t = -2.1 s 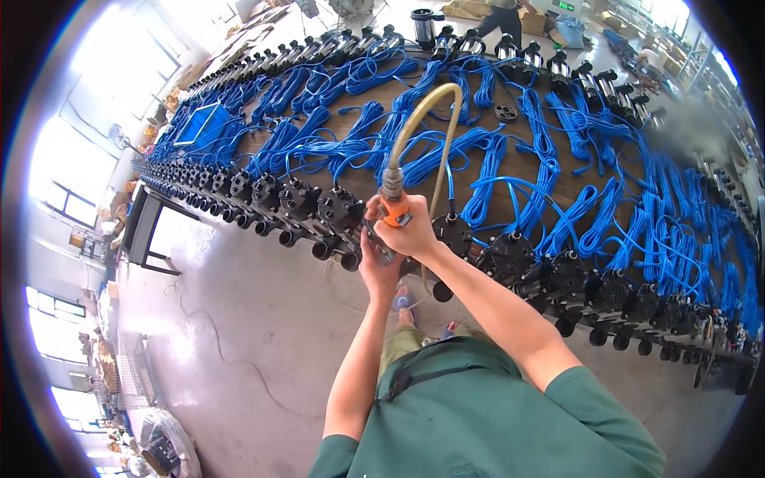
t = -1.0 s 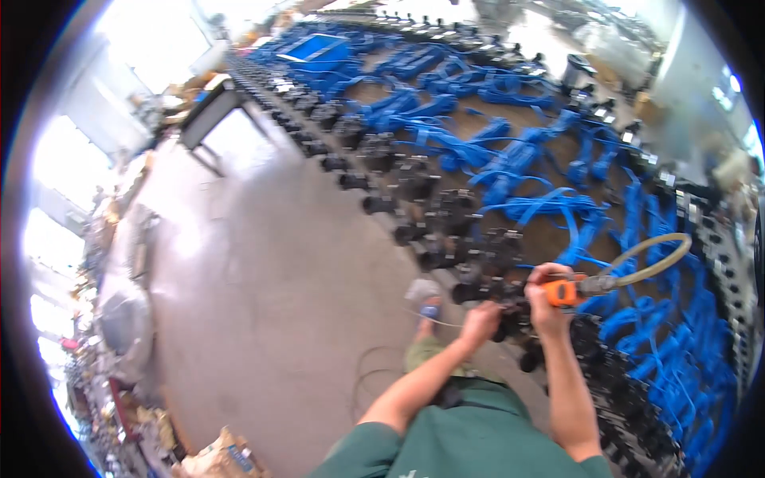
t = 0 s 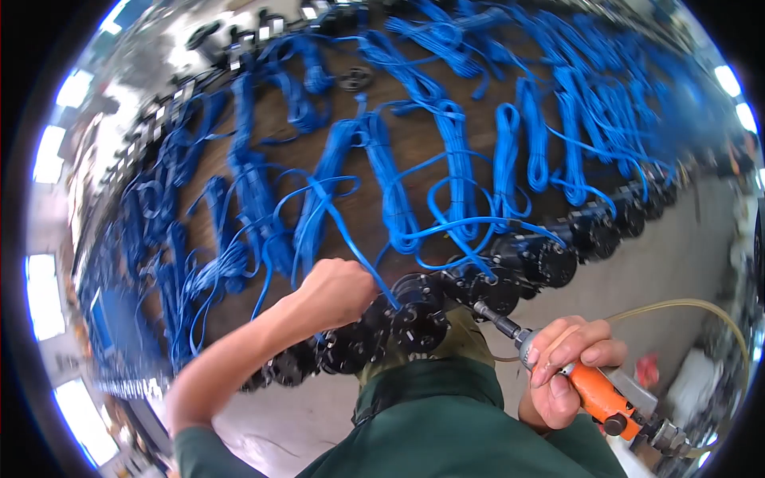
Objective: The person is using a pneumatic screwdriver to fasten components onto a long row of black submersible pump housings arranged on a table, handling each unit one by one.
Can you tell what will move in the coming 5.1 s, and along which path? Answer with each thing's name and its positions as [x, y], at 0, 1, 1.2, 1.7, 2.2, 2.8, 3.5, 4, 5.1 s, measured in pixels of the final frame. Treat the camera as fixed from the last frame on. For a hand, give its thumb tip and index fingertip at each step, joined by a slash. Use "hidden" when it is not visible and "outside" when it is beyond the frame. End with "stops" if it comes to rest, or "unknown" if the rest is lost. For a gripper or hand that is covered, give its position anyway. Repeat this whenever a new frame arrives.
orange pneumatic screwdriver with air hose: [588, 388] [463, 326] [463, 326] [436, 408] [379, 358] [571, 416] [489, 352] [483, 336] [417, 359]
left hand: [365, 297]/[350, 300] [414, 285]/[417, 286] [413, 282]/[417, 280] [394, 300]/[391, 298] [387, 297]/[397, 299] [296, 317]/[306, 327] [445, 296]/[448, 293] [440, 317]/[431, 319] [436, 302]/[392, 298]
right hand: [550, 376]/[585, 354] [429, 308]/[446, 282] [434, 305]/[441, 288] [409, 390]/[431, 357] [357, 340]/[355, 322] [513, 401]/[533, 379] [459, 350]/[450, 336] [451, 343]/[437, 331] [393, 367]/[374, 362]

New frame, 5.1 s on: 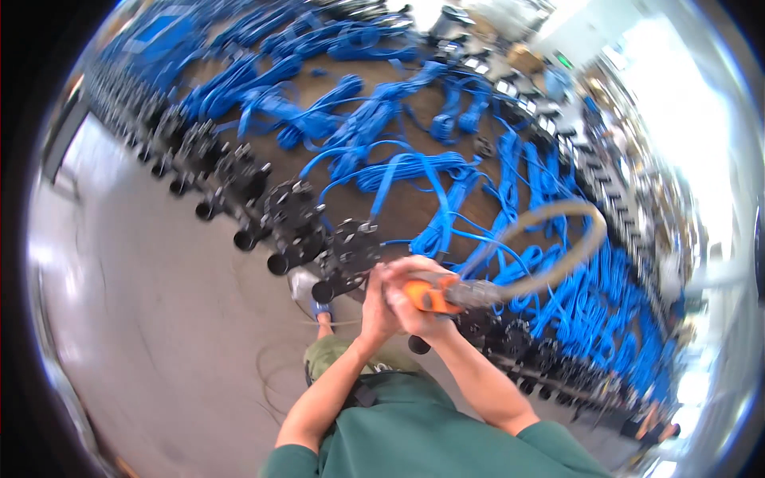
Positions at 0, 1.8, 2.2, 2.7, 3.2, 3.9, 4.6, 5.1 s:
orange pneumatic screwdriver with air hose: [426, 295] [591, 390] [502, 332] [482, 315] [473, 324] [584, 375] [537, 321] [533, 323]
left hand: [410, 301]/[386, 269] [414, 321]/[412, 309] [411, 321]/[411, 315] [404, 320]/[405, 316] [404, 322]/[403, 320] [432, 294]/[443, 301] [439, 305]/[442, 301] [404, 302]/[407, 296]
right hand: [394, 289]/[393, 269] [562, 374]/[574, 347] [470, 324]/[482, 305] [457, 317]/[462, 295] [450, 329]/[459, 310] [561, 361]/[582, 352] [517, 301]/[528, 297] [514, 301]/[527, 295]

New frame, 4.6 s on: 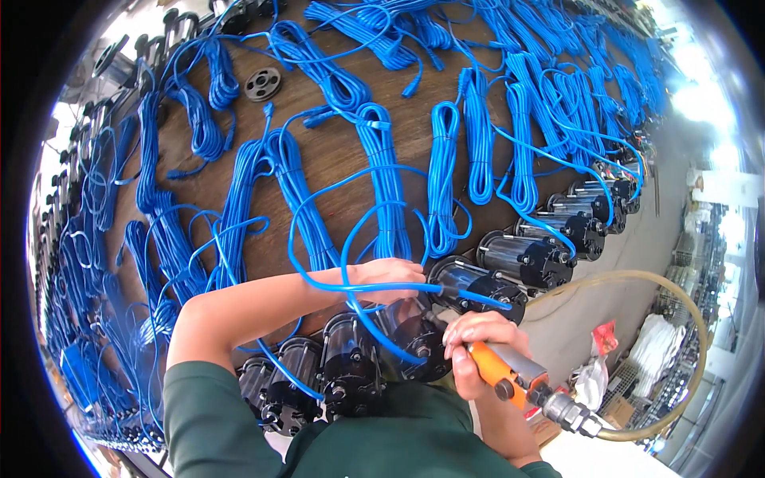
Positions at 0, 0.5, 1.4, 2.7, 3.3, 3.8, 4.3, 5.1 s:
orange pneumatic screwdriver with air hose: [500, 369] [499, 355] [428, 404] [549, 359] [518, 372] [448, 390] [464, 419] [487, 350]
left hand: [403, 300]/[402, 294] [375, 320]/[372, 313] [366, 307]/[360, 299] [433, 309]/[438, 310] [431, 310]/[437, 308] [441, 318]/[380, 330] [440, 314]/[378, 313] [426, 312]/[369, 328]
right hand: [456, 349]/[469, 333] [457, 335]/[468, 313] [389, 391]/[379, 381] [505, 358]/[498, 340] [478, 374]/[466, 367] [404, 391]/[384, 387] [423, 417]/[401, 415] [456, 370]/[450, 371]

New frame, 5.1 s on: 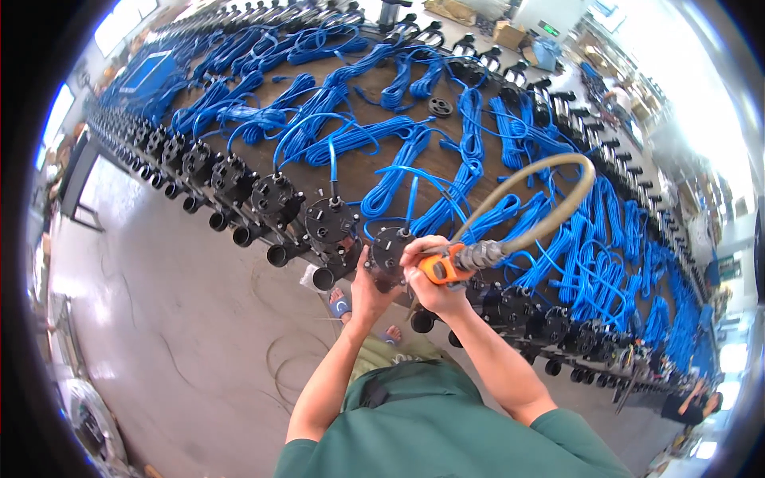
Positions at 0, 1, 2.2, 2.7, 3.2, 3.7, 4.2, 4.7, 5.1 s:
orange pneumatic screwdriver with air hose: [442, 266] [580, 298] [577, 326] [592, 320] [530, 279] [528, 282] [526, 277] [486, 257] [482, 260]
left hand: [400, 284]/[362, 247] [400, 296]/[381, 280] [405, 278]/[413, 272] [433, 275]/[439, 284] [431, 281]/[437, 287] [437, 284]/[439, 289] [407, 272]/[413, 273] [409, 281]/[414, 282] [417, 269]/[418, 272]
right hand: [408, 267]/[410, 251] [526, 266]/[537, 227] [538, 313]/[555, 277] [564, 311]/[588, 304] [507, 262]/[523, 255] [505, 266]/[522, 254] [505, 260]/[518, 252] [461, 243]/[476, 226] [459, 243]/[468, 229]

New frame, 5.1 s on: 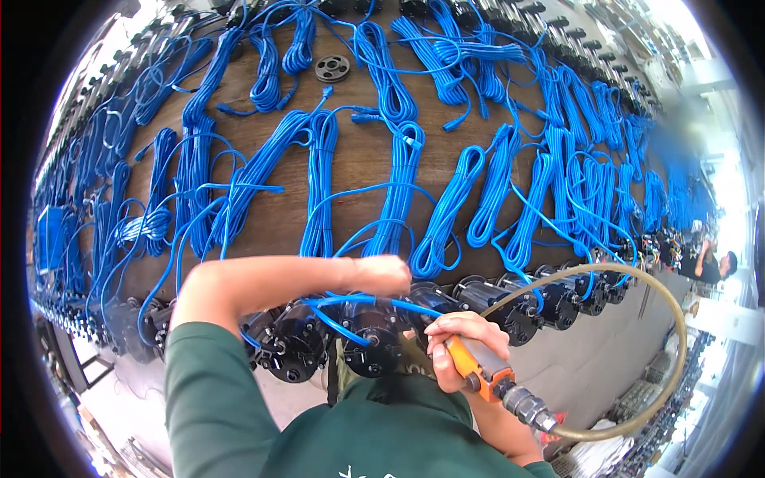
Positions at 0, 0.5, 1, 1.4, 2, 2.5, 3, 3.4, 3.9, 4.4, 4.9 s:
orange pneumatic screwdriver with air hose: [473, 363] [593, 423] [551, 371] [539, 366] [497, 373] [485, 332] [554, 396] [503, 357] [536, 361] [500, 302] [510, 332]
left hand: [397, 295]/[398, 293] [434, 386]/[442, 379] [447, 311]/[451, 310] [448, 311]/[451, 310] [456, 314]/[395, 311] [451, 311]/[404, 307] [447, 313]/[396, 306] [442, 311]/[389, 302] [438, 315]/[391, 304] [445, 321]/[445, 313] [429, 323]/[437, 326]
right hand: [439, 341]/[444, 322] [571, 418]/[603, 395] [524, 368]/[527, 340] [510, 362]/[513, 343] [455, 373]/[446, 361] [443, 329]/[435, 311] [514, 396]/[512, 379] [473, 366]/[469, 360] [501, 365]/[497, 352] [472, 314]/[470, 305] [488, 345]/[482, 339]

